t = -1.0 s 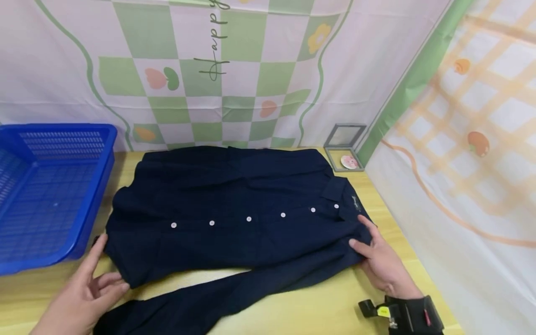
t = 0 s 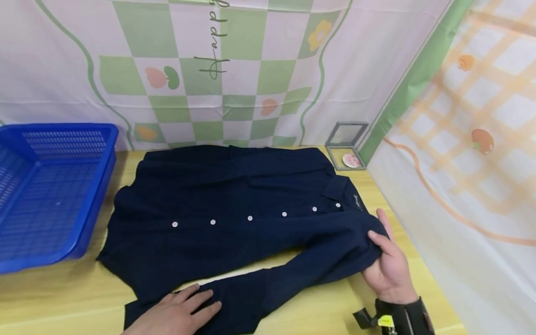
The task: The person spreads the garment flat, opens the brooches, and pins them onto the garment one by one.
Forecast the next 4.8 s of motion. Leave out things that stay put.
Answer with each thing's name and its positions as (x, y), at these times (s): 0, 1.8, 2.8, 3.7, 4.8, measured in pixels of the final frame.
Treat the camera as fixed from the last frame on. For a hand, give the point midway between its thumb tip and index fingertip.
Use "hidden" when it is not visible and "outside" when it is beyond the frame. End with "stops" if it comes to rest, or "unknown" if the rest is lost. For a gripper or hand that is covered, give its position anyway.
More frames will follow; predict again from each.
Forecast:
left hand: (229, 330) (305, 216) (298, 245) (302, 222) (306, 220)

